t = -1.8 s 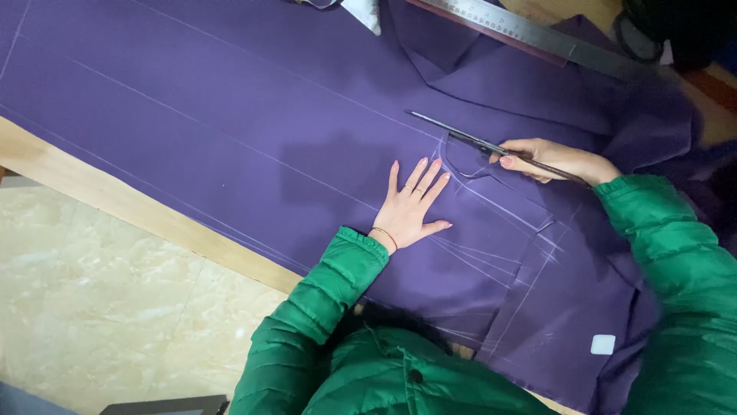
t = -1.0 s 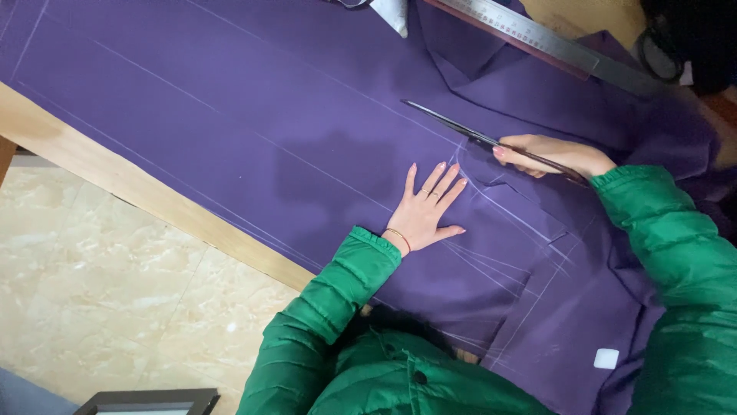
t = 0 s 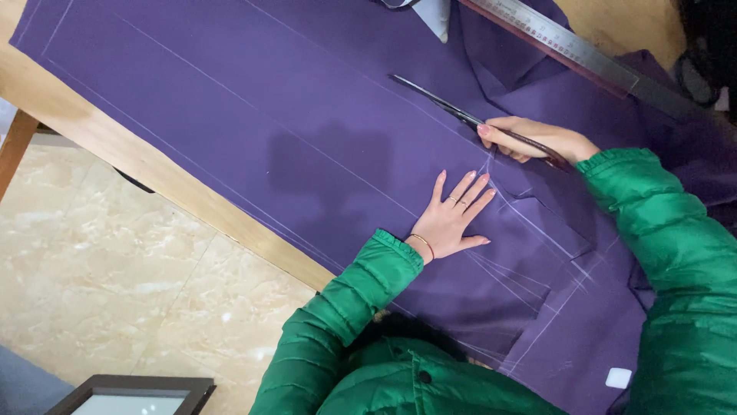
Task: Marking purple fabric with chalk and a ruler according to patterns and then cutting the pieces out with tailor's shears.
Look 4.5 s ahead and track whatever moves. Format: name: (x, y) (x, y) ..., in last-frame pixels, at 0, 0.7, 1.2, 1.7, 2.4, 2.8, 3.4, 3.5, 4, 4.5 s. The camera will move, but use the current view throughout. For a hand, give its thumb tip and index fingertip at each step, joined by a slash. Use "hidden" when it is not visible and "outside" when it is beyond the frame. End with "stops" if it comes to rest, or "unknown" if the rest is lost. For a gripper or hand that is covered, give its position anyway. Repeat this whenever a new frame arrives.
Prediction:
tailor's shears: (479, 123) (453, 109) (427, 91) (405, 80) (401, 78) (372, 61) (342, 41) (341, 41) (315, 23) (305, 18)
left hand: (488, 240)/(495, 191) (485, 240)/(493, 190) (483, 241)/(491, 190) (483, 240)/(490, 190) (376, 160)/(370, 113) (359, 154)/(349, 98) stops
right hand: (477, 128)/(488, 148) (447, 113)/(463, 133) (424, 94)/(438, 116) (404, 82)/(417, 104) (399, 83)/(413, 107) (369, 61)/(384, 87) (338, 41)/(356, 65) (340, 39)/(354, 64) (311, 24)/(332, 53) (298, 22)/(322, 50)

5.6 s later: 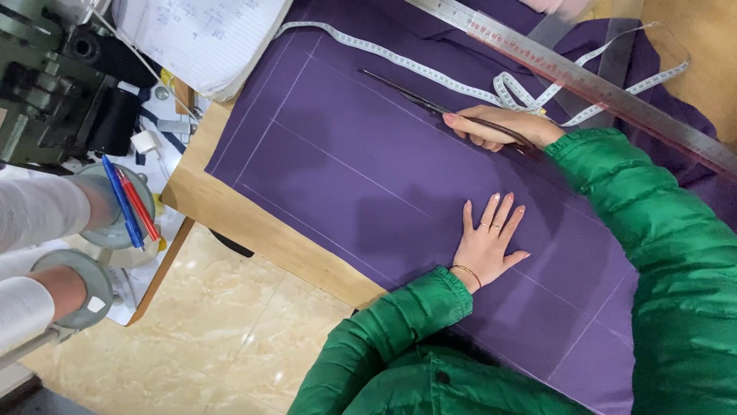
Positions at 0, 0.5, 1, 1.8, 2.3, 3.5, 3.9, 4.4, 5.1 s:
tailor's shears: (448, 113) (421, 98) (405, 92) (374, 80) (371, 81) (423, 306) (391, 403) outside outside
left hand: (527, 254)/(523, 207) (526, 254)/(522, 208) (526, 252)/(522, 207) (527, 252)/(523, 207) (527, 253)/(523, 206) (451, 135)/(457, 124) (471, 205)/(476, 193) (439, 229)/(452, 227) (282, 183)/(296, 179)
right hand: (444, 114)/(462, 139) (421, 97)/(434, 125) (403, 93)/(422, 121) (372, 81)/(394, 111) (372, 82)/(395, 112) (428, 369)/(429, 308) outside/(413, 388) outside outside

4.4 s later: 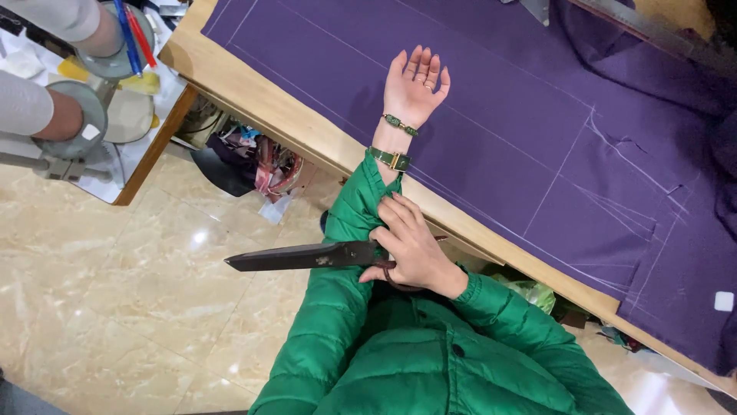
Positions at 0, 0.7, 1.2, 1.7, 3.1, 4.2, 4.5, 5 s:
tailor's shears: (340, 255) (188, 214) (284, 157) (254, 137) (161, 42) (170, 13) (185, 17) (205, 8)
left hand: (408, 52)/(419, 49) (271, 26)/(284, 23) (235, 41)/(231, 36) (233, 38)/(219, 17) (222, 32)/(222, 43) (239, 34)/(239, 42) (246, 36)/(244, 41) (237, 30)/(237, 36)
right hand: (359, 284)/(378, 238) (207, 248)/(220, 199) (272, 178)/(289, 174) (265, 124)/(246, 152) (126, 23)/(167, 52) (166, 5)/(154, 31) (183, 14)/(170, 41) outside/(193, 25)

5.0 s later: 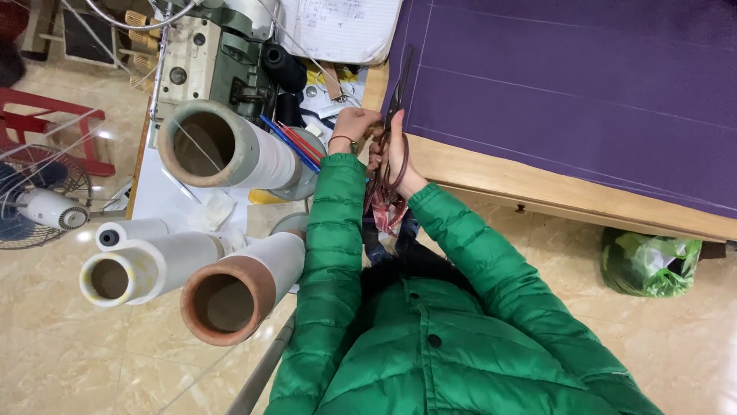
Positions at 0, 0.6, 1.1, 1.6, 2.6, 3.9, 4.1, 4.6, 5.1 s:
tailor's shears: (393, 115) (390, 114) (396, 89) (393, 90) (396, 65) (472, 115) (489, 151) (496, 121) (508, 29)
chalk-marked purple fabric panel: (622, 106) (622, 106) (622, 106) (622, 106) (622, 106) (622, 106) (622, 106) (631, 118) (615, 122)
left hand: (384, 113)/(378, 117) (380, 119)/(376, 124) (371, 121)/(371, 125) (371, 123)/(370, 127) (369, 123)/(369, 127) (372, 110)/(357, 106) (408, 118)/(391, 99) (419, 111)/(412, 98) (428, 109)/(436, 64)
right hand: (402, 109)/(375, 132) (395, 108)/(377, 135) (403, 86)/(379, 114) (400, 84)/(379, 113) (405, 47)/(384, 81) (479, 119)/(448, 133) (495, 159)/(466, 169) (509, 122)/(486, 140) (512, 24)/(517, 43)

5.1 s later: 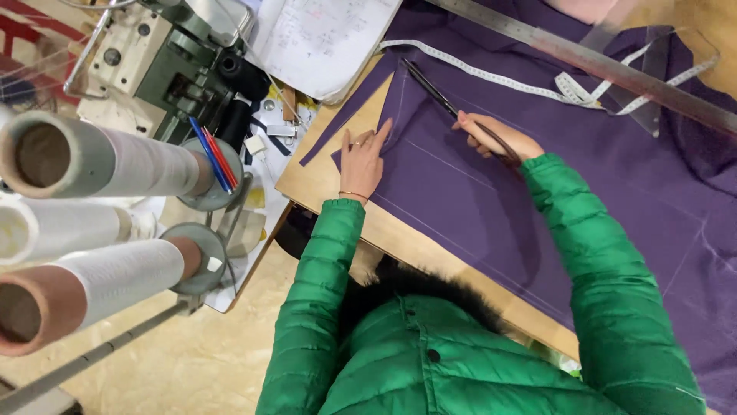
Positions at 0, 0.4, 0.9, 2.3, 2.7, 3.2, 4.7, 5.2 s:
tailor's shears: (455, 113) (464, 106) (469, 94) (470, 94) (470, 95) (493, 127) (702, 397) (701, 366)
chalk-marked purple fabric panel: (553, 225) (554, 222) (547, 216) (550, 213) (550, 214) (551, 223) (589, 251) (586, 230)
left hand: (375, 155)/(388, 119) (403, 141)/(403, 124) (401, 137)/(410, 115) (401, 137)/(409, 114) (400, 136)/(409, 114) (388, 135)/(365, 105) (445, 168)/(434, 157) (450, 179)/(442, 148)
right hand: (457, 110)/(461, 128) (467, 103)/(468, 125) (471, 90)/(466, 110) (465, 107)/(477, 110) (465, 104)/(477, 110) (494, 149)/(494, 140) (685, 404)/(661, 378) (685, 367)/(680, 361)

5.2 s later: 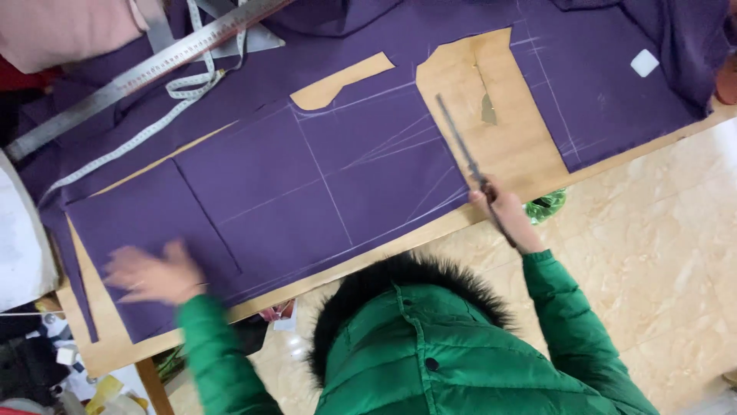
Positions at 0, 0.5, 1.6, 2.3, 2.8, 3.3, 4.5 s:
tailor's shears: (477, 175) (568, 69) (562, 74) stops
white tailor's chalk: (644, 63) (644, 63) (637, 71) (615, 108) (587, 128) (552, 112) (480, 130)
clear ruler with red markings: (225, 28) (225, 28) hidden (258, 32) (266, 22) hidden (343, 179)
left hand: (206, 237)/(155, 237) (461, 195)/(449, 159) (317, 137)/(308, 122) (199, 54)/(199, 47) (190, 48)/(195, 46) unknown
right hand: (476, 184)/(482, 176) (553, 102)/(579, 72) (629, 68)/(658, 57) (619, 98)/(628, 105) (591, 114)/(597, 120) (549, 103)/(549, 102) (473, 133)/(477, 127)

